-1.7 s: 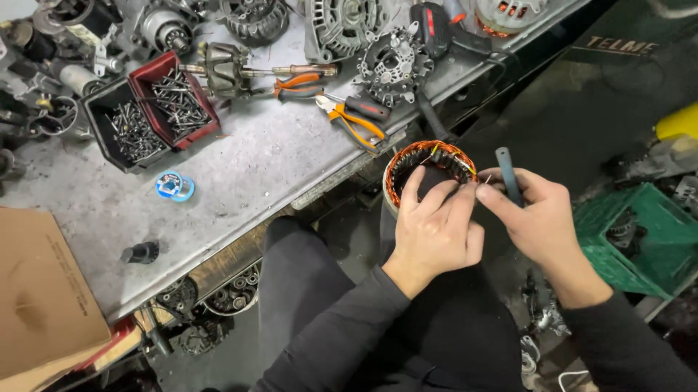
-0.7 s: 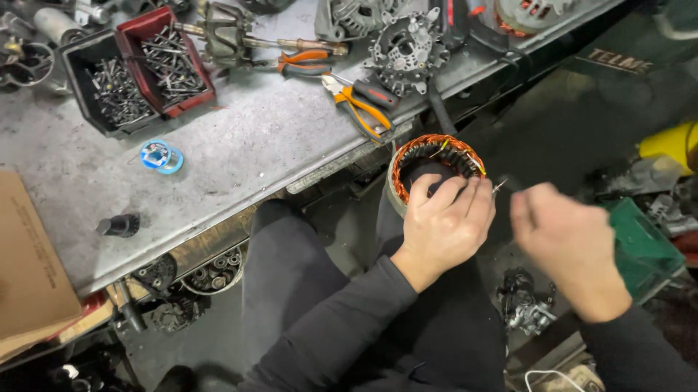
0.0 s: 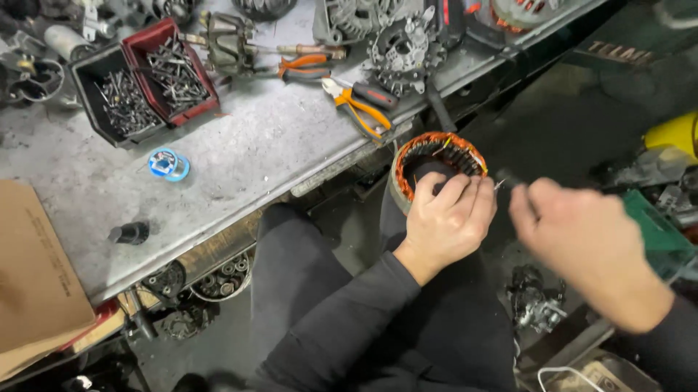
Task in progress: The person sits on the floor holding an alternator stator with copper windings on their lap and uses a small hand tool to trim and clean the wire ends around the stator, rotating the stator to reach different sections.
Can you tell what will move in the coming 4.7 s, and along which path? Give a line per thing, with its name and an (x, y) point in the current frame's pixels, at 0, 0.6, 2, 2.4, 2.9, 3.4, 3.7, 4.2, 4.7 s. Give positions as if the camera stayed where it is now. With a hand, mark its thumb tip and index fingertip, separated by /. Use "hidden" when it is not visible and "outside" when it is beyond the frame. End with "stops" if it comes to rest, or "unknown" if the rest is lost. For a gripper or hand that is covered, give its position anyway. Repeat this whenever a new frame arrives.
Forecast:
alternator stator with copper windings: (438, 174) (437, 180) (440, 180) (432, 166) (429, 230) (434, 229) (439, 233) (420, 231) (413, 215)
small blue-grey scraping blade: (515, 187) (503, 175) hidden (484, 203) (513, 282) (492, 271) (470, 195) (447, 166) (426, 140)
left hand: (492, 193)/(488, 178) (490, 197)/(486, 184) (473, 195)/(479, 162) (441, 195)/(409, 184) (401, 197)/(389, 204) (423, 175)/(425, 168) (426, 180)/(436, 188) (414, 177)/(425, 191) (396, 150)/(395, 178)
right hand: (520, 191)/(549, 210) (504, 178)/(526, 194) (453, 222)/(478, 165) (432, 216)/(463, 174) (445, 258)/(486, 224) (440, 273)/(480, 230) (486, 193)/(492, 176) (464, 133)/(473, 132) (438, 149)/(448, 146)

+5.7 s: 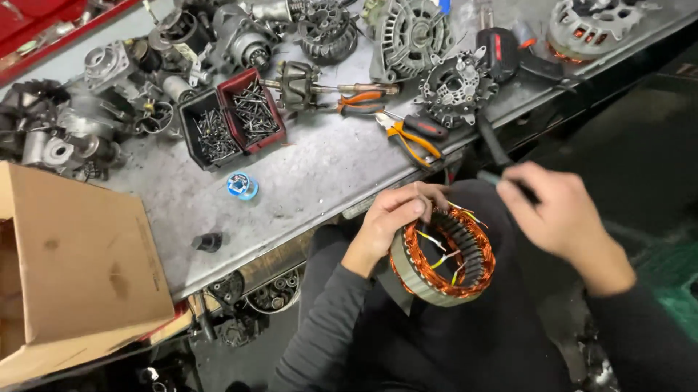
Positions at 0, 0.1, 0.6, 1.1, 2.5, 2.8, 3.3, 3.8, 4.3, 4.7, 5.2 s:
alternator stator with copper windings: (442, 256) (438, 248) (437, 256) (457, 300) (465, 228) (464, 229) (456, 237) (458, 252) (446, 257) (456, 254) (460, 254)
small blue-grey scraping blade: (504, 184) (496, 216) (514, 282) (561, 293) (499, 166) (467, 135) (472, 130) (503, 213) (526, 204) (530, 248) (540, 248)
left hand: (422, 206)/(426, 220) (408, 194)/(424, 196) (409, 220)/(414, 210) (435, 240)/(442, 242) (453, 189)/(464, 179) (451, 186)/(466, 179) (441, 198)/(456, 189) (440, 231)/(441, 203) (425, 216)/(443, 201) (424, 228)/(427, 198) (427, 228)/(435, 216)
right hand: (501, 188)/(505, 179) (493, 220)/(497, 208) (473, 294)/(492, 247) (509, 355)/(509, 333) (501, 171)/(499, 158) (473, 142)/(483, 132) (475, 136)/(498, 134) (486, 236)/(491, 209) (493, 220)/(498, 207) (489, 261)/(500, 230) (498, 255)/(505, 228)

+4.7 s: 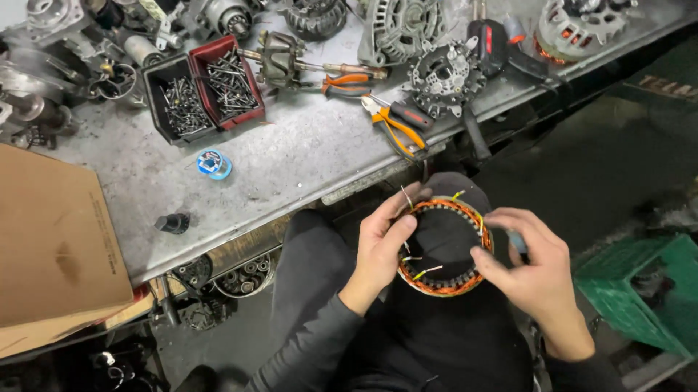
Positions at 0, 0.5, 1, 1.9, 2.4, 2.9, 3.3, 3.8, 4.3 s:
small blue-grey scraping blade: (517, 243) (526, 243) (532, 247) (523, 248) (519, 249) (519, 249) (517, 247) (520, 252) (550, 201)
left hand: (412, 219)/(416, 187) (415, 219)/(424, 206) (450, 192)/(469, 190) (446, 185)/(454, 190) (432, 190)/(447, 188) (446, 193)/(458, 199) (417, 232)/(438, 186) (448, 202)/(451, 191) (458, 198)/(456, 194)
right hand: (475, 254)/(488, 223) (483, 248)/(493, 222) (487, 249)/(493, 225) (474, 242)/(480, 220) (479, 238)/(482, 215) (479, 236)/(482, 212) (477, 235)/(479, 212) (483, 239)/(484, 214) (556, 198)/(542, 202)

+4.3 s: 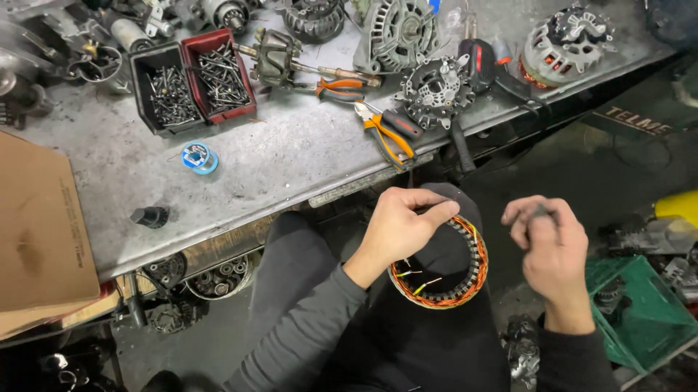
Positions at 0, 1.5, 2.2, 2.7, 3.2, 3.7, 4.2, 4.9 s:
alternator stator with copper windings: (438, 260) (438, 265) (449, 277) (456, 283) (450, 281) (442, 275) stops
small blue-grey scraping blade: (540, 215) (460, 210) (474, 219) (497, 213) (521, 207) (501, 213) (482, 219) (488, 217)
left hand: (453, 207)/(451, 203) (447, 212)/(446, 204) (464, 225)/(464, 217) (477, 238)/(478, 229) (472, 229)/(479, 219) (463, 221)/(469, 215) (462, 224)/(470, 218) (464, 228)/(468, 217)
right hand: (546, 213)/(532, 216) (482, 202)/(497, 211) (487, 207)/(520, 222) (487, 219)/(518, 228) (526, 226)/(522, 201) (520, 194)/(546, 217) (503, 200)/(539, 222) (503, 201)/(537, 222)

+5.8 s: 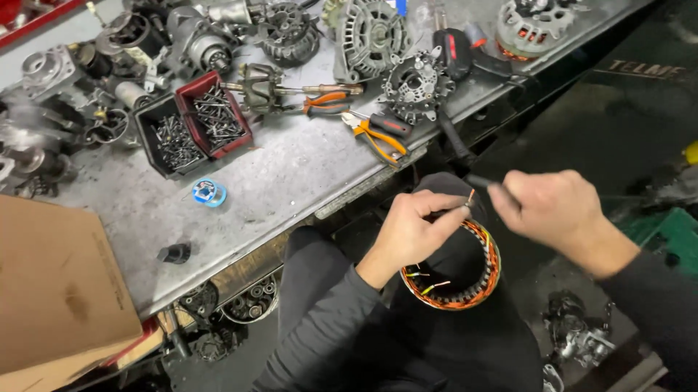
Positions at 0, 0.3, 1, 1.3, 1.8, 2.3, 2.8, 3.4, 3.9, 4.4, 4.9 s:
small blue-grey scraping blade: (485, 184) (483, 200) (491, 200) (484, 205) (482, 193) (475, 185) (481, 168) (470, 215) (466, 205) (495, 207) (522, 208)
left hand: (463, 215)/(466, 200) (462, 212)/(468, 196) (463, 217)/(466, 210) (463, 215)/(461, 218) (460, 213)/(461, 205) (449, 211)/(449, 198) (453, 217)/(454, 203) (447, 221)/(450, 210) (446, 219)/(448, 207) (447, 219)/(446, 207) (421, 227)/(409, 205)
right hand: (487, 186)/(521, 200) (487, 185)/(527, 199) (499, 195)/(536, 217) (484, 206)/(521, 225) (484, 204)/(525, 217) (479, 200)/(521, 211) (480, 183)/(517, 196) (469, 207)/(508, 209) (470, 205)/(508, 207) (465, 205)/(502, 206) (517, 215)/(529, 220)

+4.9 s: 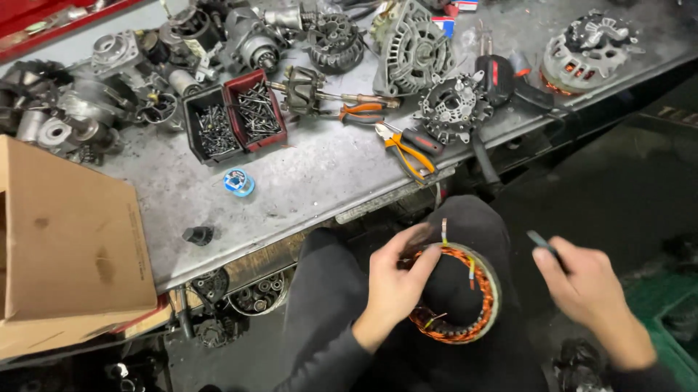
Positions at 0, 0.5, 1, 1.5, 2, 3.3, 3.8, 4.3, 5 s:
alternator stator with copper windings: (452, 293) (452, 285) (504, 238) (510, 231) (484, 225) hidden (506, 218) (514, 240) hidden
small blue-grey scraping blade: (543, 245) (547, 250) (552, 256) (558, 265) (552, 257) hidden hidden (534, 293) (579, 239)
left hand: (437, 248)/(428, 225) (420, 259)/(423, 228) (496, 203)/(509, 177) (475, 191)/(475, 165) (491, 233)/(483, 192) unknown
right hand: (537, 251)/(550, 258) (490, 334)/(518, 288) (489, 290)/(553, 234) (486, 267)/(554, 223) (474, 269)/(539, 211) (540, 238)/(547, 208) (517, 256)/(538, 226) (500, 267)/(529, 237) (542, 226)/(535, 217)

